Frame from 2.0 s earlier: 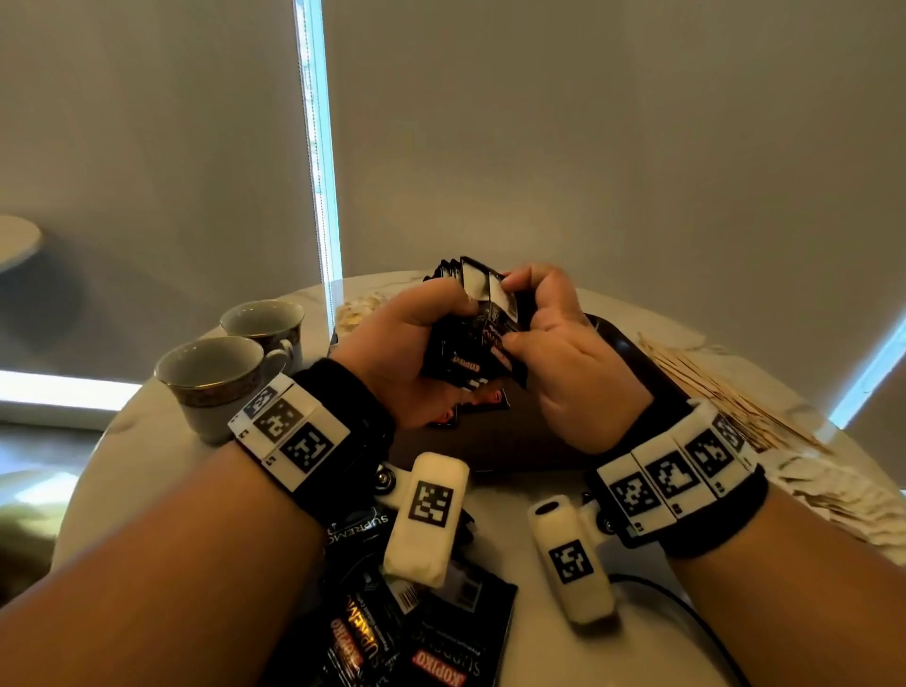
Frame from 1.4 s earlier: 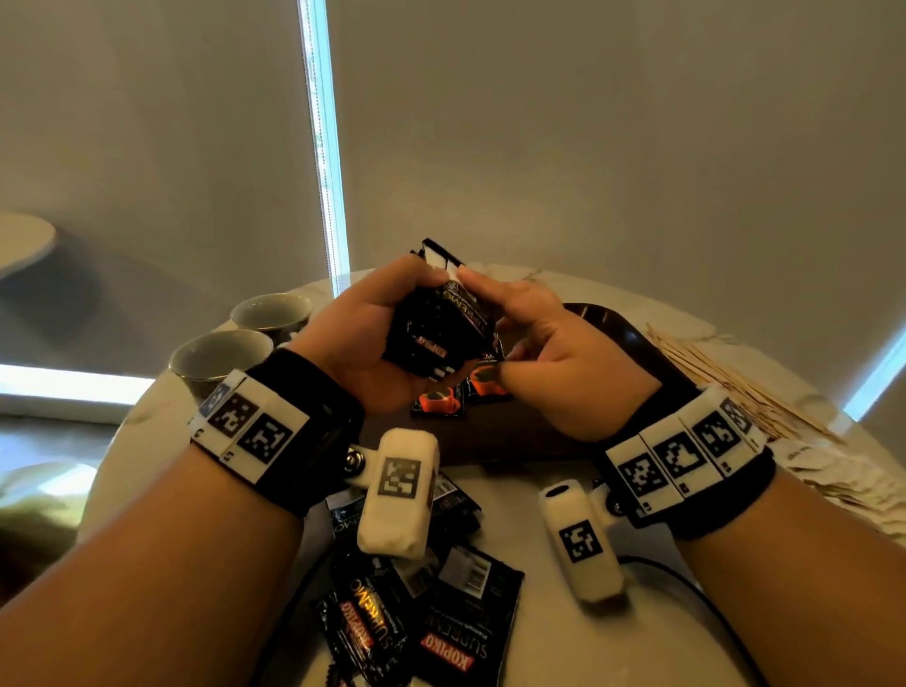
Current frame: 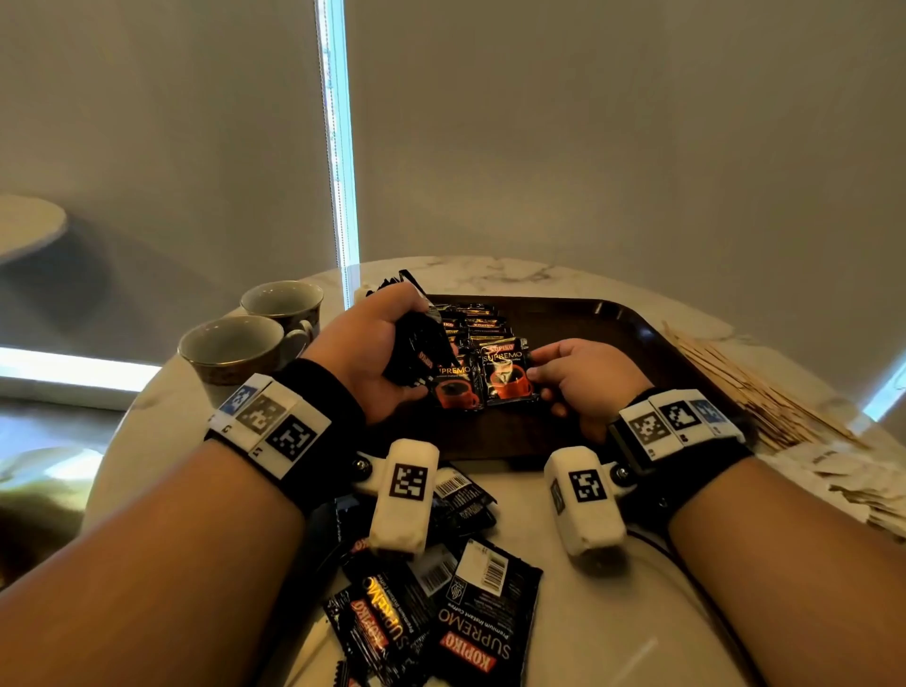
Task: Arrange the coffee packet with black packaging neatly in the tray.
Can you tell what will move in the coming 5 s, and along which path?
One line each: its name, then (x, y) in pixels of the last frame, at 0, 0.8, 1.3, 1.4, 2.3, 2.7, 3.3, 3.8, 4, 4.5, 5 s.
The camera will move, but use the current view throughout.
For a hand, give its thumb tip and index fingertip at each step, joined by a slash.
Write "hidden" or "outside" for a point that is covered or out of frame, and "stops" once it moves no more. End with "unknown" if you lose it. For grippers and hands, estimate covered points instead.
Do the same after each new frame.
stack of black coffee packets: (418, 333) (417, 337) (409, 332) (406, 324) (450, 323) (442, 315) (445, 307) (427, 315) (429, 320) (423, 303) (449, 336)
black Kopiko coffee packet: hidden hidden hidden hidden hidden hidden hidden (462, 306) (465, 309) (517, 328) (498, 360)
left hand: (427, 309)/(433, 315) (430, 312)/(432, 318) (422, 302)/(425, 307) (418, 296)/(421, 299) (444, 264)/(498, 312) (449, 278)/(477, 294) (461, 297)/(470, 272) (440, 303)/(444, 291) (441, 303)/(453, 310) (425, 299)/(442, 292) (447, 334)/(461, 334)
right hand: (532, 377)/(528, 361) (530, 375)/(525, 366) (535, 357)/(529, 354) (543, 341)/(536, 335) (487, 351)/(474, 286) (491, 349)/(476, 303) (503, 344)/(485, 297) (487, 354)/(468, 306) (495, 336)/(482, 300) (535, 307)/(530, 316) (507, 341)/(493, 331)

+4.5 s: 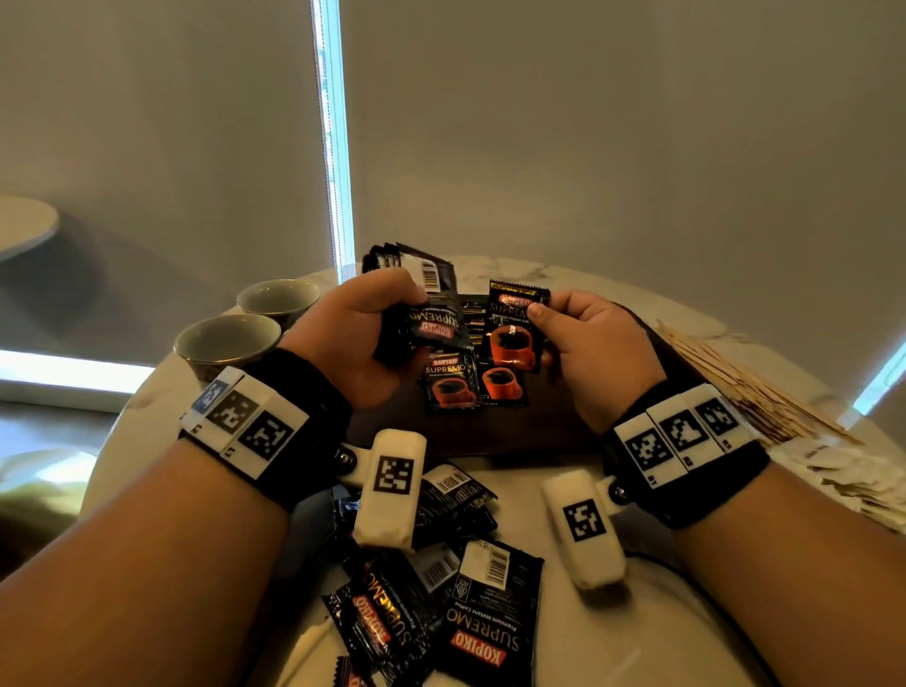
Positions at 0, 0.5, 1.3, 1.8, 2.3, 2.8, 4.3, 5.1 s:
stack of black coffee packets: (420, 300) (447, 333) (403, 312) (411, 324) (416, 329) (418, 329) (421, 323) (426, 360)
black Kopiko coffee packet: (514, 326) (495, 358) (471, 369) (458, 388) (455, 389) (454, 390) (456, 397) (456, 397)
black Kopiko coffee packet: hidden hidden hidden hidden hidden hidden (494, 293) (513, 390)
left hand: (423, 296)/(439, 290) (444, 331)/(458, 331) (409, 292)/(415, 292) (422, 312)/(429, 312) (427, 317)/(426, 312) (426, 317)/(427, 313) (430, 293)/(445, 297) (436, 336)/(445, 342)
right hand: (531, 305)/(527, 313) (505, 338)/(490, 329) (498, 376)/(497, 362) (487, 393)/(483, 377) (486, 394)/(482, 380) (487, 395)/(483, 381) (510, 311)/(492, 299) (527, 366)/(521, 357)

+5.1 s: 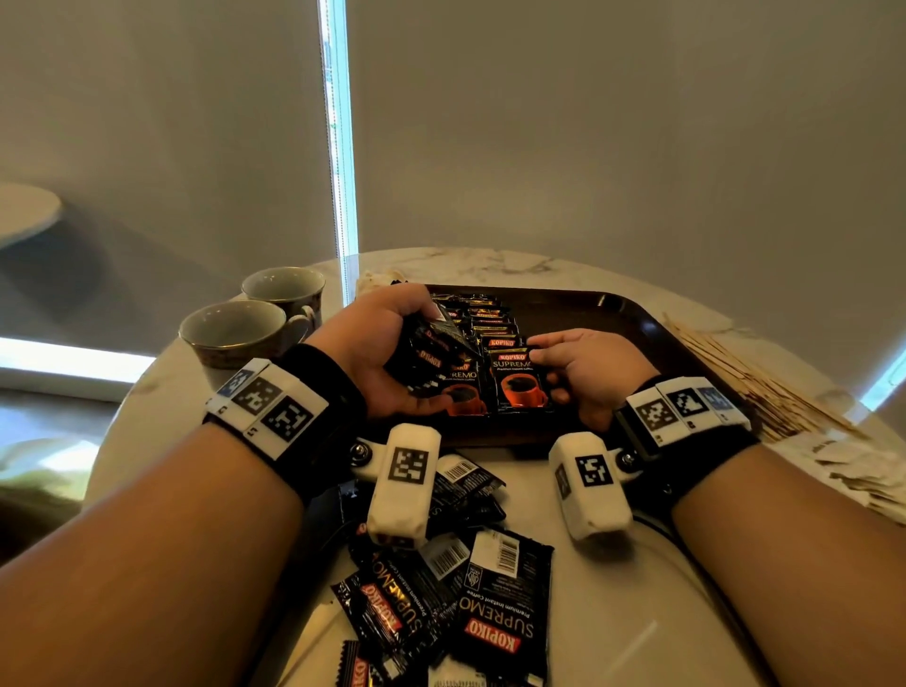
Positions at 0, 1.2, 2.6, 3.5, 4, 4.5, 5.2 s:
stack of black coffee packets: (432, 348) (435, 348) (429, 308) (411, 276) (318, 225) (315, 230) (321, 232)
black Kopiko coffee packet: hidden hidden (509, 275) (459, 259) (395, 318) (374, 331) (391, 344)
left hand: (443, 323)/(450, 331) (439, 322)/(448, 329) (467, 273)/(468, 289) (438, 243)/(445, 255) (293, 154)/(308, 189) (286, 172)/(290, 202) (285, 167)/(285, 194)
right hand: (533, 357)/(526, 348) (532, 359)/(530, 347) (534, 272)/(522, 267) (453, 310)/(462, 271) (409, 352)/(402, 312) (376, 350)/(377, 323) (380, 313)/(378, 285)

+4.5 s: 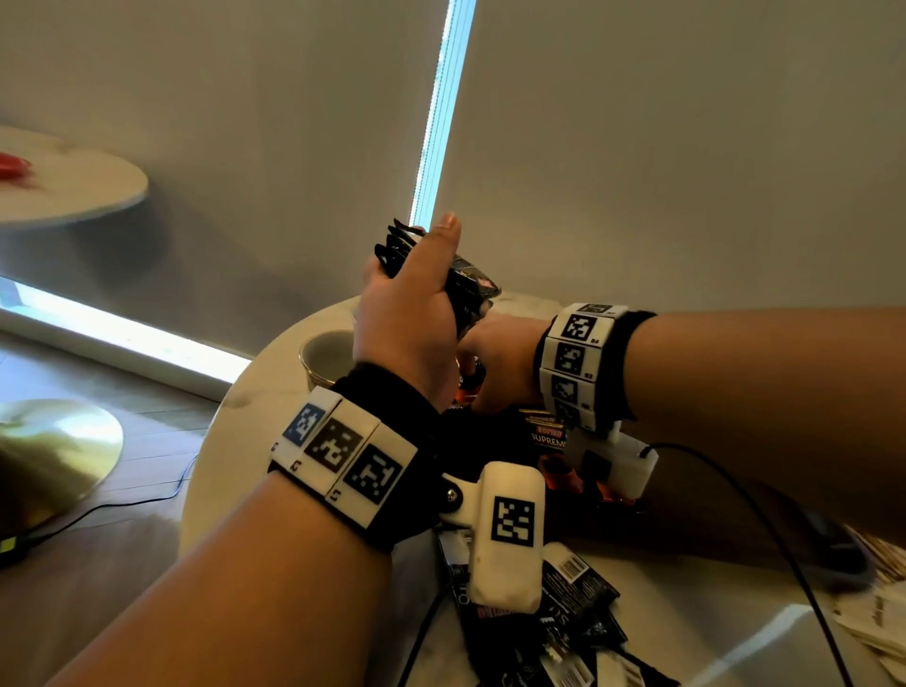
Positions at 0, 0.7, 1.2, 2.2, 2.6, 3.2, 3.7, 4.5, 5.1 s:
stack of black coffee packets: (453, 280) (459, 283) (496, 323) (493, 340) (499, 343) (510, 360) (517, 353) (504, 293) (455, 238)
black Kopiko coffee packet: (469, 382) (485, 400) stops
black Kopiko coffee packet: hidden hidden hidden (521, 299) (535, 310) (553, 309) (549, 332) (573, 339) (509, 366)
left hand: (449, 224)/(429, 246) (449, 219)/(426, 237) (473, 241)/(477, 275) (473, 261)/(506, 296) (505, 266)/(515, 303) (511, 274)/(540, 315) (530, 293)/(532, 311) (539, 317)/(527, 254) (481, 255)/(465, 187)
right hand: (468, 403)/(468, 373) (479, 365)/(475, 334) (533, 341)/(495, 265) (534, 301)/(531, 306) (550, 318)/(560, 319) (567, 298)/(574, 300) (551, 322)/(542, 306) (584, 337)/(573, 326) (524, 351)/(514, 347)

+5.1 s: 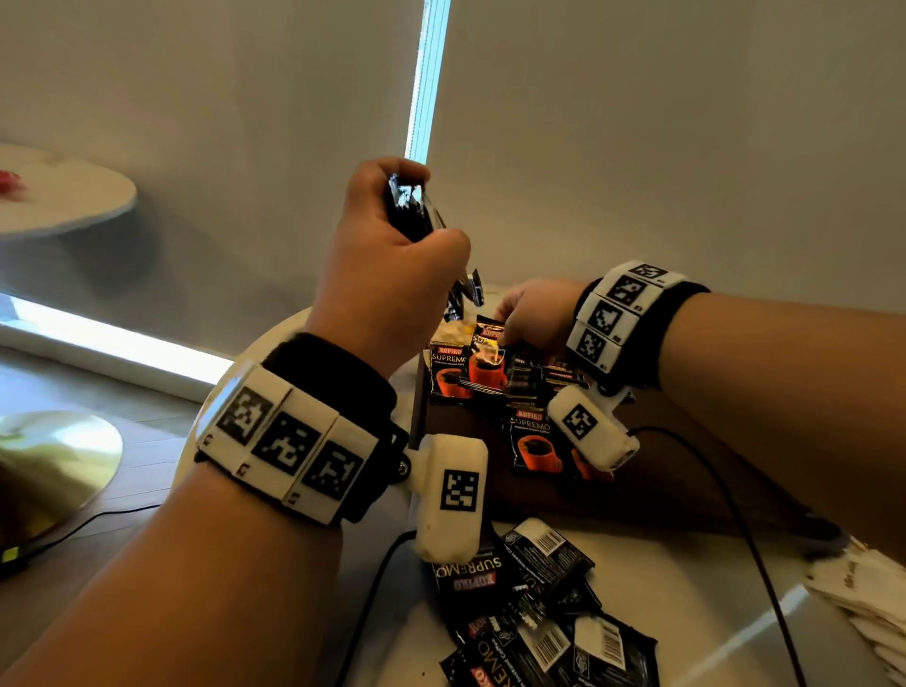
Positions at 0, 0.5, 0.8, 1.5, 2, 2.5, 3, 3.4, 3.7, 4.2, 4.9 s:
stack of black coffee packets: (420, 227) (426, 254) (427, 257) (415, 255) (415, 254) (445, 287) (439, 305) (452, 308) (446, 313) (420, 292) (417, 290)
black Kopiko coffee packet: (488, 354) (471, 372) (471, 372) (452, 370) (455, 370) (476, 376) stops
black Kopiko coffee packet: hidden hidden hidden hidden hidden hidden (496, 261) (497, 290) (491, 301) (488, 351) (439, 378)
left hand: (447, 242)/(428, 177) (453, 271)/(439, 213) (457, 274)/(442, 217) (440, 276)/(433, 221) (437, 277)/(431, 217) (450, 251)/(443, 251) (446, 228)/(450, 260) (478, 288)/(477, 258) (466, 298)/(478, 273) (430, 235)/(420, 245) (425, 229)/(417, 243)
right hand: (503, 339)/(495, 336) (484, 350)/(476, 340) (469, 346)/(482, 345) (467, 385)/(461, 389) (473, 381)/(466, 387) (472, 331)/(447, 227) (506, 270)/(489, 277) (498, 278)/(491, 251) (490, 354)/(488, 300) (482, 378)/(490, 340) (440, 396)/(440, 373)

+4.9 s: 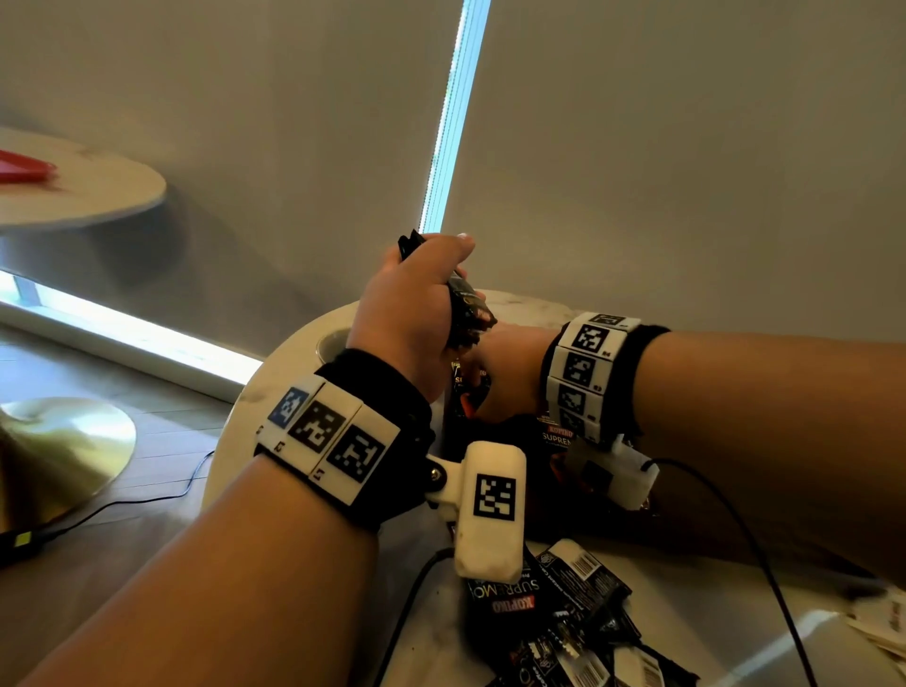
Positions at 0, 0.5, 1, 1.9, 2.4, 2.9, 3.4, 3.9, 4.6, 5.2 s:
stack of black coffee packets: (456, 300) (465, 308) (499, 319) (484, 337) (501, 360) (475, 348) (479, 319) (482, 320) (496, 323) (490, 350)
black Kopiko coffee packet: (471, 390) (487, 405) stops
black Kopiko coffee packet: hidden hidden hidden (551, 292) (557, 303) (553, 315) (504, 392) (500, 403) (508, 406) (508, 406)
left hand: (468, 239)/(457, 252) (487, 216)/(463, 248) (490, 289)/(502, 263) (509, 271)/(506, 289) (533, 318)/(538, 309) (508, 289)/(501, 295) (487, 259)/(484, 270) (492, 252)/(484, 260) (482, 301)/(495, 264) (537, 289)/(529, 296)
right hand: (468, 407)/(467, 383) (496, 375)/(491, 339) (526, 344)/(498, 278) (560, 280)/(550, 308) (555, 276)/(569, 255) (535, 356)/(553, 317) (500, 422)/(504, 382) (496, 424)/(504, 393) (516, 355)/(521, 305) (579, 290)/(571, 294)

